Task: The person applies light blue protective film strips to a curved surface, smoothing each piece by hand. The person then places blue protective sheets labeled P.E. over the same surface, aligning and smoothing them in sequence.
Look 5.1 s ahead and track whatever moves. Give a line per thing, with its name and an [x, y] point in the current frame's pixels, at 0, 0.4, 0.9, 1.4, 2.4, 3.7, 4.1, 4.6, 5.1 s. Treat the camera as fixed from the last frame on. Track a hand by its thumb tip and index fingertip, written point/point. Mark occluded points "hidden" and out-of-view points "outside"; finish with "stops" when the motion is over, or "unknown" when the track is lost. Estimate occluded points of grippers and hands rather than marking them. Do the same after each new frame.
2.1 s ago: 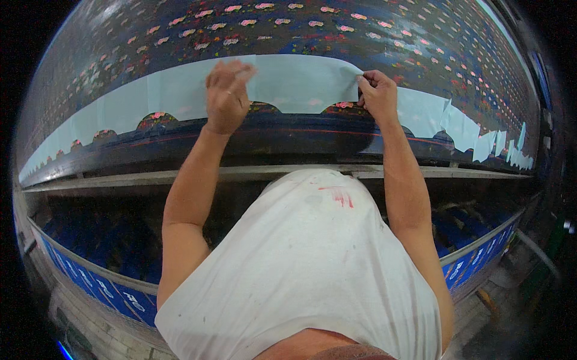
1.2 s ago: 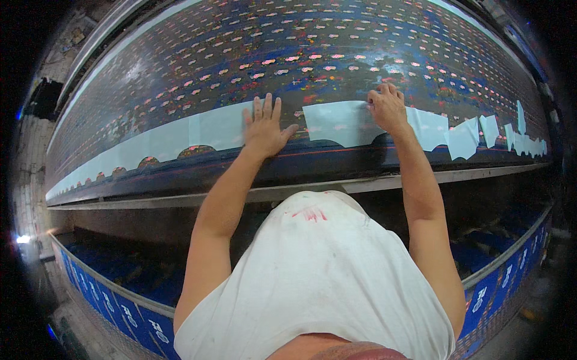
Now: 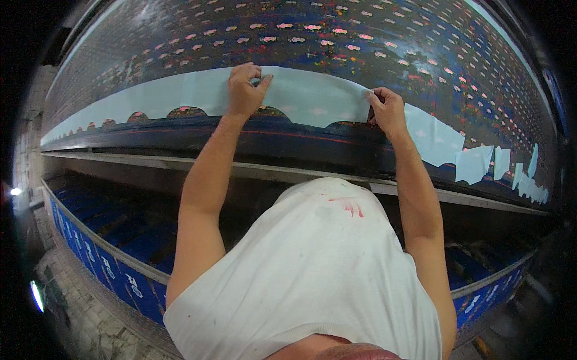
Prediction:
light blue cut sheet: [434, 136] [434, 136] [434, 136] [421, 133] [399, 139] [397, 109] [391, 108] stops
light blue cut sheet: [474, 164] [474, 164] [474, 164] [474, 164] [474, 164] [474, 164] [463, 162] [473, 172] [451, 161]
left hand: [269, 77]/[260, 77] [268, 79]/[264, 69] [332, 140]/[333, 98] [384, 131]/[384, 92] [354, 112]/[347, 114] [415, 129]/[418, 107] [430, 142]/[427, 107] [457, 163]/[466, 147] [427, 139]/[424, 133]
right hand: [368, 93]/[366, 98] [374, 90]/[373, 98] [369, 90]/[369, 96] [441, 127]/[444, 122] [430, 135]/[427, 131] [435, 112]/[431, 114] [481, 142]/[485, 141] [477, 185]/[475, 182] [473, 153]/[468, 153]

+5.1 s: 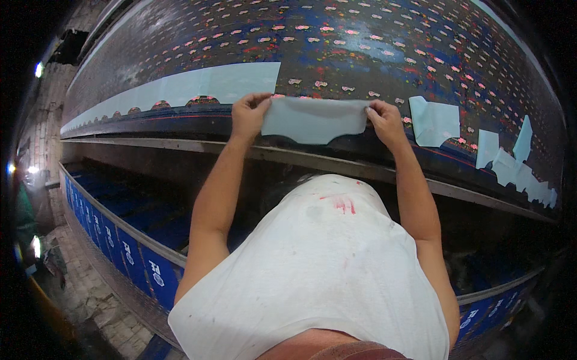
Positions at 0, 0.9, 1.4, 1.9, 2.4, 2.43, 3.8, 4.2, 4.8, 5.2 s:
light blue cut sheet: [315, 119] [320, 88] [326, 87] [305, 82] [305, 82] [305, 82] [305, 82] [305, 82] [305, 82] hidden
light blue cut sheet: [435, 121] [435, 121] [435, 121] [428, 122] [426, 118] [429, 117] [397, 100] stops
left hand: [270, 99]/[270, 96] [279, 67]/[276, 62] [322, 105]/[317, 70] [363, 116]/[358, 80] [394, 116]/[395, 84] [400, 124]/[408, 96] [355, 79]/[352, 76] [366, 88]/[369, 74] [425, 135]/[422, 99] [446, 130]/[441, 98]
right hand: [367, 109]/[364, 111] [373, 86]/[374, 91] [371, 88]/[374, 89] [444, 109]/[450, 109] [419, 124]/[421, 121] [419, 134]/[420, 130] [434, 108]/[434, 108] [433, 108]/[433, 108] [477, 125]/[478, 123] [486, 135]/[487, 134]

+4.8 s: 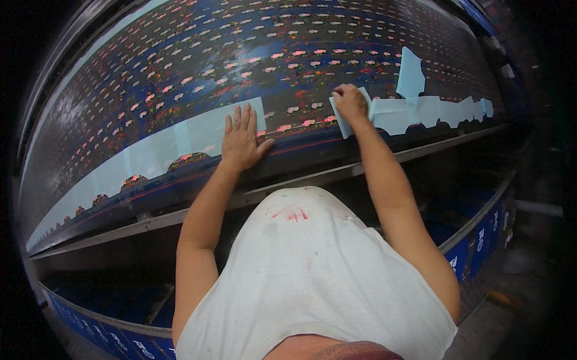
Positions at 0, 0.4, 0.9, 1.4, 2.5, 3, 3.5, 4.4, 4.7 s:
light blue cut sheet: [347, 113] [346, 110] [355, 151] [305, 126] [292, 110] stops
light blue cut sheet: [391, 115] [391, 115] [391, 115] [391, 115] [391, 115] [391, 115] [388, 118] [358, 107] [357, 102]
left hand: [270, 140]/[250, 110] [290, 122]/[269, 96] [311, 161]/[311, 153] [259, 139]/[256, 137] [289, 124]/[270, 102] [346, 121]/[330, 91] [368, 112]/[373, 94] [313, 98]/[306, 98] [314, 94]/[310, 94]
right hand: [331, 93]/[335, 91] [352, 96]/[355, 93] [383, 145]/[379, 139] [334, 107]/[331, 107] [332, 101]/[335, 97] [359, 99]/[357, 95] [391, 111]/[389, 107] [379, 94]/[376, 93] [379, 92]/[379, 94]

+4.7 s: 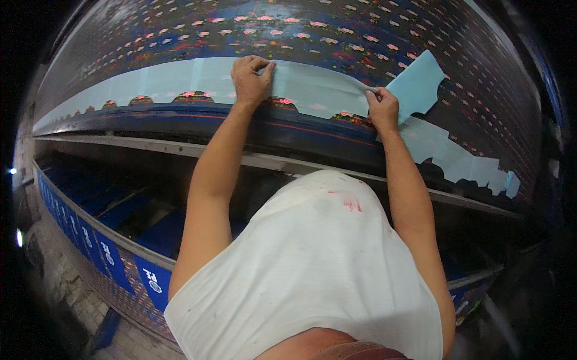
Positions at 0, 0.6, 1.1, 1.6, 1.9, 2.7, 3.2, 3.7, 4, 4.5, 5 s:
stack of light blue cut sheets: [416, 85] [416, 85] [407, 87] [408, 73] [439, 68] [446, 69] stops
light blue cut sheet: [424, 141] [424, 141] [424, 141] [424, 141] [424, 141] [415, 174] [392, 115] [392, 110] stops
left hand: [273, 66]/[269, 65] [364, 127]/[362, 89] [373, 121]/[368, 85] [366, 121]/[362, 84] [365, 121]/[363, 83] [373, 154]/[380, 147] [350, 87]/[344, 84] [350, 80]/[346, 77] [368, 92]/[367, 75] [424, 141]/[425, 109] [433, 140]/[437, 106]
right hand: [367, 91]/[368, 94] [371, 91]/[369, 91] [427, 75]/[436, 69] [431, 57]/[433, 56] [468, 82]/[471, 81] [422, 180]/[419, 173] [425, 119]/[424, 118] [428, 113]/[425, 113] [430, 115]/[428, 115] [434, 123]/[433, 123] [458, 160]/[461, 155]

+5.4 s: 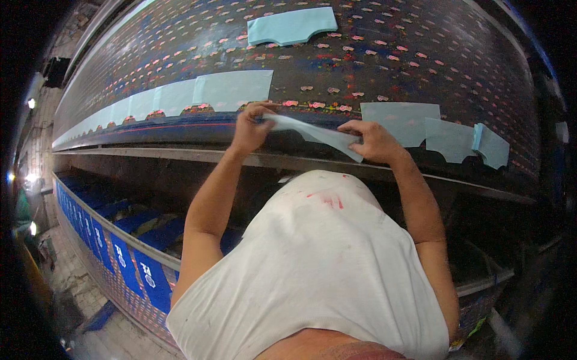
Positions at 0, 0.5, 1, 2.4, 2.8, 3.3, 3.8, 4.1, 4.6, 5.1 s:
light blue cut sheet: [316, 134] [298, 90] [294, 87] stops
light blue cut sheet: [400, 121] [400, 121] [400, 121] [389, 145] [372, 127] [376, 100] [381, 103] [371, 99] [356, 96] [356, 96]
light blue cut sheet: [449, 139] [449, 139] [449, 139] [449, 139] [449, 139] [449, 139] [449, 139] [449, 139] [447, 140] [451, 167]
left hand: [276, 118]/[276, 113] [257, 76]/[253, 77] [264, 78]/[259, 67] [362, 136]/[371, 127] [332, 101]/[327, 104] [333, 80]/[330, 78] [369, 110]/[366, 81] [406, 131]/[403, 98] [425, 126]/[419, 91] [421, 151]/[425, 145]
right hand: [350, 147]/[346, 136] [346, 87]/[350, 90] [355, 86]/[359, 92] [407, 163]/[403, 153] [412, 127]/[411, 123] [414, 103]/[418, 108] [416, 103]/[419, 106] [417, 101]/[417, 104] [458, 130]/[460, 126] [459, 173]/[457, 164]

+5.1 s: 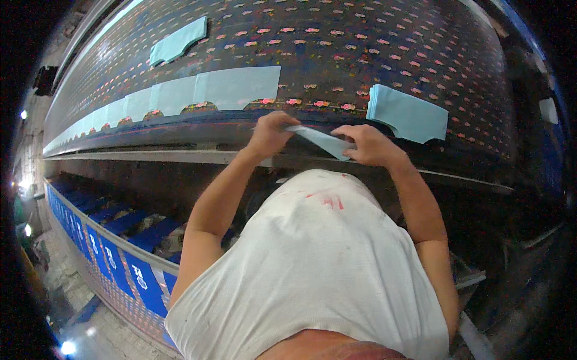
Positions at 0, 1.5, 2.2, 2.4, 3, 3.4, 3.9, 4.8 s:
light blue cut sheet: [323, 142] [310, 86] [311, 88] [306, 89] hidden hidden hidden hidden
left hand: [293, 130]/[296, 123] [285, 86]/[281, 63] [361, 114]/[353, 82] [355, 121]/[340, 90] [199, 193]/[174, 192] [181, 270]/[177, 283] [197, 276]/[197, 293] [251, 291]/[256, 293]
right hand: [344, 150]/[340, 139] [362, 85]/[368, 89] [373, 77]/[371, 79] [368, 75]/[367, 75] [303, 50]/[303, 47] [157, 161]/[154, 159] [151, 231]/[150, 235] [164, 266]/[169, 278]

